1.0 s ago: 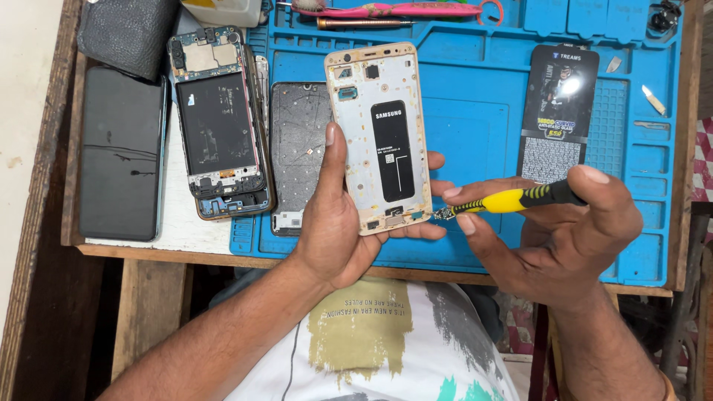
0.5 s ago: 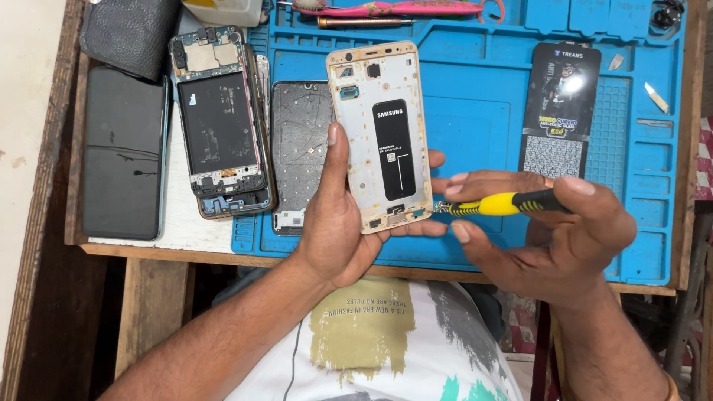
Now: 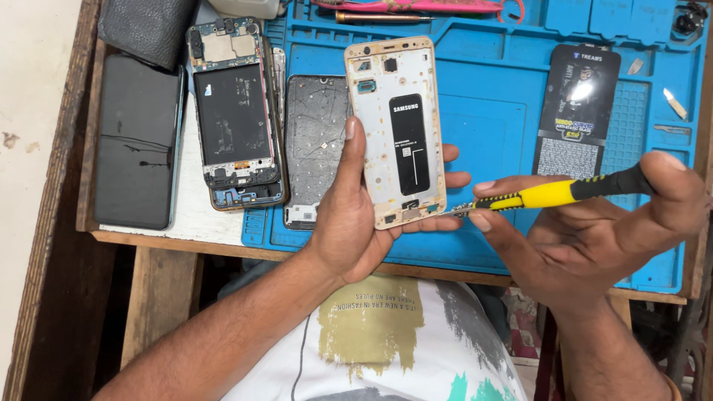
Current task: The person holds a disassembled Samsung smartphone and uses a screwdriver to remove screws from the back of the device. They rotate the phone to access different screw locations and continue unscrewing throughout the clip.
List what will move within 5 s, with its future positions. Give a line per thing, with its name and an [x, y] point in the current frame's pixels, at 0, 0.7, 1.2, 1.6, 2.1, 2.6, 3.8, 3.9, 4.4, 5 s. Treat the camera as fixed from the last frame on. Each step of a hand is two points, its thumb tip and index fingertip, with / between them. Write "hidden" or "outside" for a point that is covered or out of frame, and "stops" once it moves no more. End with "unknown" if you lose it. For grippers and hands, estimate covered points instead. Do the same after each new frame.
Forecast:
gold and white Samsung phone frame: [397, 133] [397, 132] [397, 133] [397, 132] [396, 131] [397, 132] [402, 131] [403, 132] [402, 131] [409, 126]
yellow and black screwdriver: [554, 194] [515, 201] [510, 216] [505, 212] [504, 210] [501, 215] [500, 224] [498, 224] [489, 238] [471, 240]
left hand: [350, 130]/[429, 125] [348, 127]/[431, 126] [347, 129]/[432, 128] [349, 131]/[428, 125] [349, 130]/[430, 126] [351, 129]/[430, 126] [351, 126]/[437, 128] [351, 126]/[436, 128] [351, 127]/[436, 128] [339, 115]/[442, 116]
right hand: [487, 209]/[537, 173] [458, 217]/[569, 170] [453, 225]/[546, 202] [460, 227]/[545, 188] [456, 226]/[543, 185] [453, 225]/[544, 185] [447, 230]/[529, 211] [445, 230]/[528, 214] [430, 237]/[493, 200] [433, 234]/[514, 217]

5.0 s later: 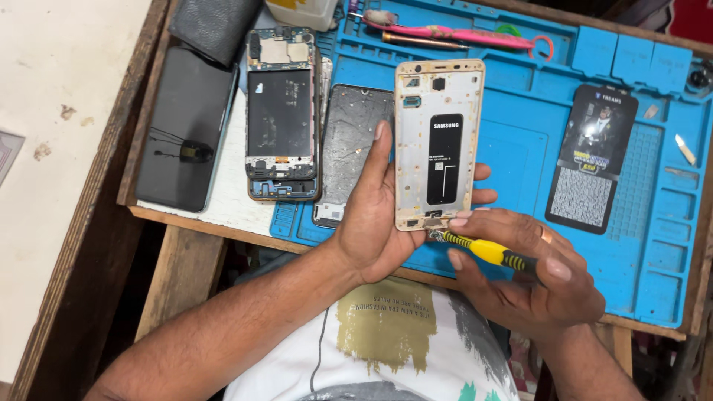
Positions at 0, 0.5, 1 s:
yellow and black screwdriver: [492, 253] [498, 253] [564, 233]
right hand: [452, 246]/[541, 233] [450, 240]/[533, 234] [504, 222]/[613, 230]

